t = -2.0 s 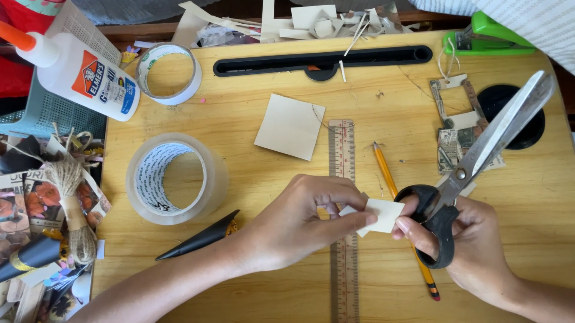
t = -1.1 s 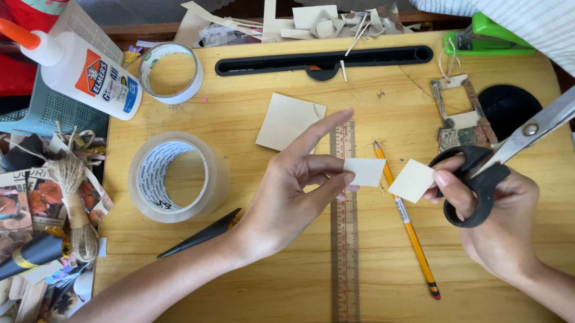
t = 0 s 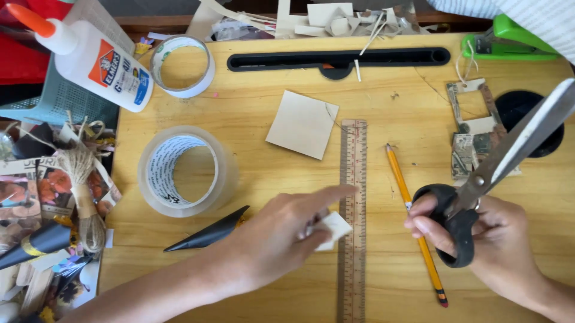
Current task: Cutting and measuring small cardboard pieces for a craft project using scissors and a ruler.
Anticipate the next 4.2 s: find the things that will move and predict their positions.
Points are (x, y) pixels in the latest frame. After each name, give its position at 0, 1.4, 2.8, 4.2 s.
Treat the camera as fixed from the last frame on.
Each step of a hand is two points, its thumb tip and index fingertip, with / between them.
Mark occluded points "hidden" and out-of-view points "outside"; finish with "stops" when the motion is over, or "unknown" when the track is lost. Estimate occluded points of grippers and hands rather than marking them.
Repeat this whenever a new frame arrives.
black-handled scissors: (476, 184) (542, 141) (533, 138) (535, 137)
small cardboard square: (335, 227) (311, 215) stops
small cardboard square: (323, 242) (326, 220) stops
left hand: (330, 234)/(356, 198) (345, 98)/(347, 110) (324, 19)/(343, 16) (363, 108)/(363, 105)
right hand: (419, 227)/(417, 216) (465, 194)/(461, 179) stops

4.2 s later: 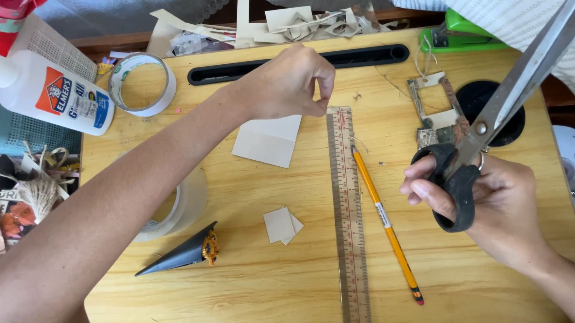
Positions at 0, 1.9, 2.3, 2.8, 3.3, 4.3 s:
black-handled scissors: (480, 131) (483, 127) (486, 128) (488, 128) (428, 127) (439, 212)
left hand: (322, 113)/(320, 110) (291, 27)/(294, 26) (348, 130)/(340, 139) (361, 142)/(360, 147) (308, 32)/(306, 5) (256, 171)/(233, 135)
right hand: (418, 189)/(414, 177) (420, 186)/(416, 174) (421, 186)/(418, 175) (421, 186)/(418, 175) (399, 188)/(391, 148) (472, 241)/(475, 220)

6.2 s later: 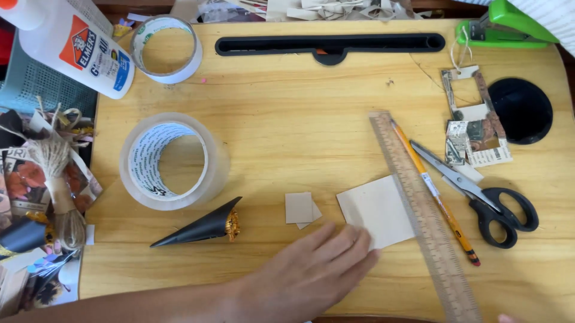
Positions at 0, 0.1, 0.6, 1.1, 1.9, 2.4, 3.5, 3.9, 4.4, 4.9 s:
small cardboard square: (298, 207) (298, 207) (298, 207) (304, 211) (344, 209) (362, 184) (349, 212) (336, 235) stops
small cardboard square: (314, 214) (314, 214) (314, 214) (317, 213) (322, 196) (311, 183) stops
large cardboard square: (377, 212) (382, 216) (368, 244) (368, 244) (368, 244) (368, 244) (368, 244) (368, 244) (358, 236) (353, 234)
clear ruler: (424, 220) (399, 221) (390, 221) (370, 222) (340, 248) (347, 256) (331, 275) (321, 276) (318, 269) (318, 269)
left hand: (352, 263)/(373, 242) (342, 266)/(363, 248) (304, 247)/(330, 226) (299, 228)/(309, 201) (330, 206)/(342, 206) (342, 284)/(354, 264) (334, 300)/(343, 270) (324, 286)/(342, 266) (319, 272)/(334, 258) (323, 281)/(337, 261)

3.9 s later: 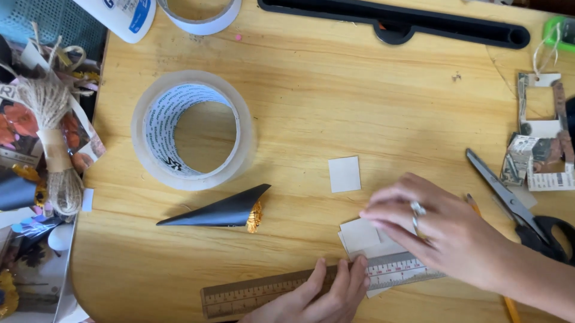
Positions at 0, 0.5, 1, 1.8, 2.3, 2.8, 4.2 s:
small cardboard square: (359, 235) (362, 236) (361, 234) (360, 237) (392, 226) (388, 229) (363, 256)
clear ruler: (341, 280) (340, 273) (340, 273) (348, 272) (346, 276) (348, 276) (349, 292)
left hand: (343, 291)/(366, 272) (340, 276)/(360, 263) (343, 286)/(363, 267) (347, 277)/(366, 264) (354, 282)/(366, 268) (351, 284)/(366, 269) (340, 287)/(363, 284)
right hand: (385, 230)/(365, 217) (402, 267)/(368, 246) (395, 269)/(371, 246) (405, 283)/(374, 254) (417, 266)/(393, 238) (412, 269)/(388, 241) (421, 293)/(389, 274)

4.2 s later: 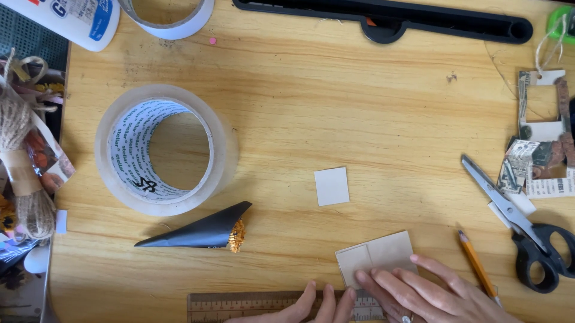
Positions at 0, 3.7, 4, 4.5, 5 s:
small cardboard square: (354, 262) (397, 256) (386, 259) (359, 266) (360, 260)
right hand: (413, 299)/(380, 281) (422, 292)/(410, 262) (413, 299)/(392, 266) (390, 305)/(366, 274) (392, 303)/(368, 266)

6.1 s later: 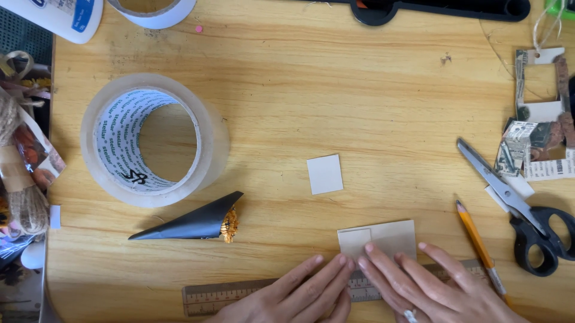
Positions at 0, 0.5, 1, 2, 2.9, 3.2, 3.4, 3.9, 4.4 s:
small cardboard square: (356, 246) (357, 245) (357, 245) (357, 245) (373, 242) (391, 237) (390, 236) (390, 235) (392, 231)
yellow pencil: (491, 267) (504, 271) (557, 303) (500, 257) (480, 294) (488, 293) (490, 292) (494, 300) (515, 287)
left hand: (331, 297)/(345, 285) (334, 295)/(348, 284) (338, 303)/(350, 287) (337, 291)/(349, 283) (334, 289)/(356, 273) (339, 294)/(357, 278) (340, 295)/(356, 279) (355, 288)/(378, 261) (355, 282)/(380, 258)
right hand: (397, 302)/(365, 263) (504, 262)/(479, 233) (459, 285)/(481, 284) (393, 233)/(437, 259) (437, 304)/(384, 254) (453, 305)/(398, 256) (454, 301)/(399, 254) (448, 303)/(400, 255) (447, 275)/(410, 247)

